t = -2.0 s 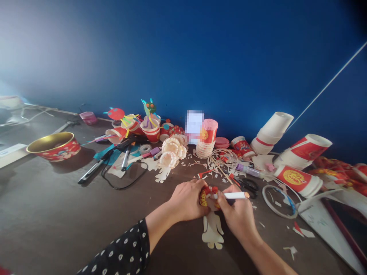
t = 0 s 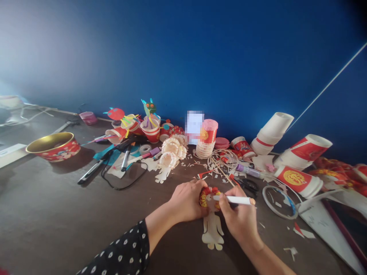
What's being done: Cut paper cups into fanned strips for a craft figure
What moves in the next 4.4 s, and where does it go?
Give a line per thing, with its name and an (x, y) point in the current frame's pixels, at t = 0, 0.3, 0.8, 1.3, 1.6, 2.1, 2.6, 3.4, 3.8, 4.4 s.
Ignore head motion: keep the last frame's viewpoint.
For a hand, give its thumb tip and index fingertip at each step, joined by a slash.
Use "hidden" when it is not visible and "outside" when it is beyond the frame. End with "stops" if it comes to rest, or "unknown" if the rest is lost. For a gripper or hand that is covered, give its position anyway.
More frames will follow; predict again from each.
white marker with orange end: (234, 199) (232, 199) (233, 198) (248, 200) (244, 199) (234, 198) (232, 199) (231, 198) stops
right hand: (222, 194)/(226, 202) (219, 194)/(224, 203) (221, 193)/(225, 202) (234, 192)/(238, 201) (230, 192)/(235, 201) (222, 194)/(227, 202) (220, 194)/(224, 200) (219, 194)/(222, 201) stops

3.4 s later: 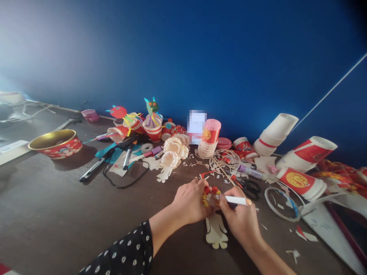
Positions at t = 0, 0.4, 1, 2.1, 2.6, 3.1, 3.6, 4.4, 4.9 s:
white marker with orange end: (233, 199) (232, 201) (233, 202) (240, 204) (235, 202) stops

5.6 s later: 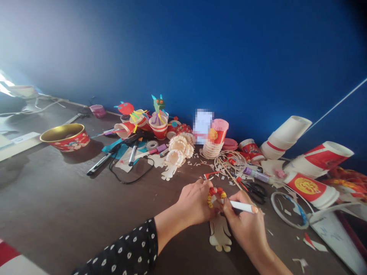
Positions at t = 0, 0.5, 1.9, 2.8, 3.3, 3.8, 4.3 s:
white marker with orange end: (239, 205) (239, 205) (238, 206) (243, 205) (240, 205) (255, 200) (266, 208)
right hand: (226, 199)/(230, 207) (226, 199)/(230, 207) (225, 199)/(230, 207) (229, 198)/(233, 206) (226, 198)/(230, 207) (243, 192)/(241, 194) (252, 201)/(251, 197)

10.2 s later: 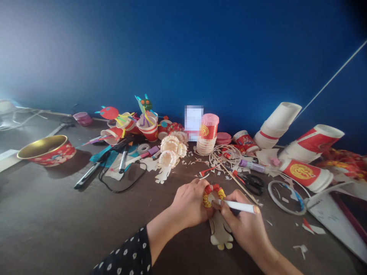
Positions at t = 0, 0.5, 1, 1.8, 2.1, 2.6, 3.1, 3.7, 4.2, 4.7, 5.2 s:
white marker with orange end: (238, 205) (239, 206) (240, 205) (241, 205) (244, 206) (258, 205) (250, 207) (251, 204) (249, 206) (242, 205) (241, 204)
left hand: (213, 206)/(209, 192) (214, 208)/(208, 192) (214, 207)/(209, 192) (214, 208)/(209, 192) (214, 207)/(208, 192) (217, 216)/(209, 190) (212, 214)/(209, 191) (215, 214)/(209, 190) (213, 212)/(209, 191) (214, 212)/(213, 186) (214, 212)/(211, 188)
right hand: (222, 201)/(227, 209) (223, 201)/(228, 210) (223, 200)/(228, 208) (225, 200)/(229, 208) (227, 200)/(231, 208) (240, 197)/(241, 206) (234, 201)/(236, 212) (235, 196)/(238, 204) (232, 199)/(234, 205) (227, 200)/(231, 209) (226, 199)/(231, 209)

